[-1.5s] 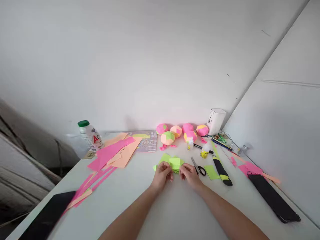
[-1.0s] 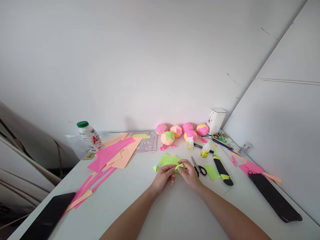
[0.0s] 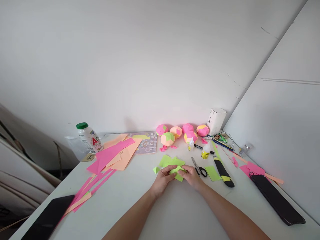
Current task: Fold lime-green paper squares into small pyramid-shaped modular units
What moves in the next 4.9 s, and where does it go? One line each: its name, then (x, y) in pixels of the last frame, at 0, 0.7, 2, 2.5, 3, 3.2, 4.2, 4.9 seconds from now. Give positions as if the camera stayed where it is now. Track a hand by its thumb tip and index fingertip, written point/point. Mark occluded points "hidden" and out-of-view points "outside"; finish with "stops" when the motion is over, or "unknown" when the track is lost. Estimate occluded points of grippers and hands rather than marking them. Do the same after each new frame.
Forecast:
left hand: (177, 174)/(178, 167) (178, 172)/(180, 170) (177, 173)/(178, 178) (177, 172)/(176, 178) (178, 171)/(177, 171) (177, 171)/(176, 168) (177, 171)/(176, 170) (176, 170)/(174, 172)
right hand: (178, 172)/(180, 176) (179, 171)/(179, 169) (178, 172)/(179, 173) (179, 170)/(184, 175) (178, 170)/(176, 170) (179, 169)/(177, 168) (178, 170)/(175, 171) (177, 171)/(175, 172)

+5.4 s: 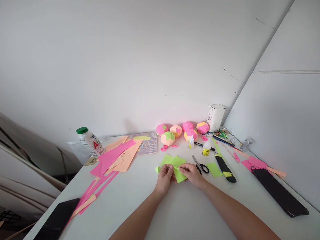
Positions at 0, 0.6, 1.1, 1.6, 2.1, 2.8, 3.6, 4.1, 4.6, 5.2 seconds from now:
left hand: (173, 165)/(172, 169) (179, 170)/(177, 173) (174, 167)/(172, 170) (176, 168)/(174, 172) (179, 170)/(178, 171) (179, 171)/(177, 174) (174, 167)/(170, 165) stops
right hand: (179, 168)/(177, 170) (179, 171)/(179, 173) (183, 168)/(185, 171) (179, 172)/(183, 173) (180, 171)/(184, 173) (179, 174)/(183, 175) (179, 168)/(181, 170) (179, 169)/(179, 167) stops

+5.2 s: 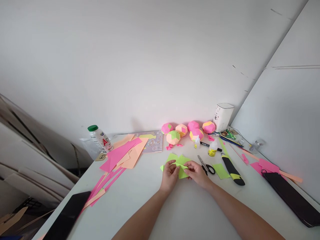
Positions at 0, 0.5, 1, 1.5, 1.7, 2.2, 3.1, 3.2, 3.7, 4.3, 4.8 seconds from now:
left hand: (180, 166)/(176, 162) (178, 164)/(176, 162) (181, 167)/(179, 164) (180, 166)/(178, 165) (183, 169)/(179, 162) (178, 165)/(176, 167) (179, 164)/(181, 171) (180, 164)/(180, 171) (180, 165)/(182, 172) stops
right hand: (184, 169)/(184, 167) (184, 170)/(183, 162) (185, 167)/(183, 163) (184, 170)/(181, 165) (186, 166)/(184, 165) (187, 167)/(186, 166) (184, 170)/(183, 174) (185, 170)/(183, 174) (186, 169)/(186, 172) (186, 168)/(187, 170) (186, 167)/(187, 169)

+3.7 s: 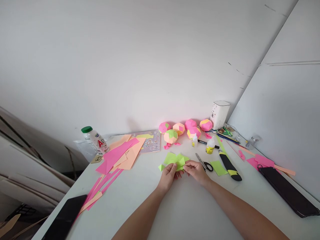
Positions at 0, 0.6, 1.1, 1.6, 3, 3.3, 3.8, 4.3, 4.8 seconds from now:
left hand: (178, 164)/(180, 170) (182, 168)/(182, 170) (183, 168)/(183, 171) (183, 167)/(183, 171) (181, 166)/(181, 172) (181, 166)/(181, 172) (183, 168)/(182, 172) (183, 170)/(182, 174) (180, 167)/(178, 173)
right hand: (184, 167)/(184, 171) (184, 166)/(185, 168) (184, 165)/(185, 167) (184, 165)/(185, 167) (185, 164)/(186, 164) (183, 167)/(183, 170) (183, 167)/(185, 172) (183, 172)/(184, 173) (187, 165)/(188, 169)

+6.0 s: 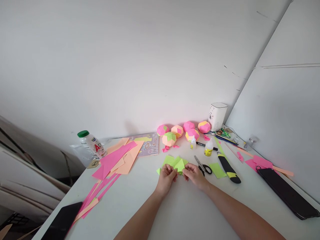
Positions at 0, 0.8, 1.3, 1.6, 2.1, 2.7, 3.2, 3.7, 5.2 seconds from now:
lime-green paper square: (179, 167) (181, 169) (182, 171) (181, 173) (181, 172) (181, 172) (181, 172) (181, 172) (181, 174)
left hand: (178, 169)/(170, 170) (178, 167)/(180, 168) (179, 169)/(176, 173) (179, 170)/(176, 174) (179, 171)/(179, 165) (179, 171)/(182, 168) (180, 171)/(183, 170) (180, 171)/(183, 172) (180, 170)/(179, 168)
right hand: (182, 170)/(185, 174) (182, 169)/(181, 168) (182, 170)/(185, 172) (181, 171)/(186, 173) (181, 171)/(183, 174) (181, 171)/(182, 172) (182, 170)/(182, 169) (181, 170)/(182, 170) (182, 170)/(179, 169)

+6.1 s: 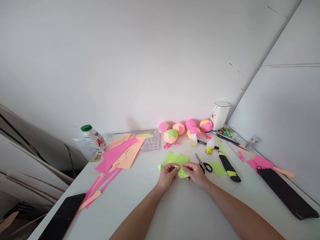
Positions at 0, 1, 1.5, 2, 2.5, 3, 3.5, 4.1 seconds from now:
right hand: (182, 168)/(180, 168) (182, 168)/(180, 169) (181, 167)/(180, 169) (181, 167)/(180, 169) (182, 168)/(180, 170) (181, 170)/(181, 171) (182, 170)/(183, 172) (186, 167)/(187, 169)

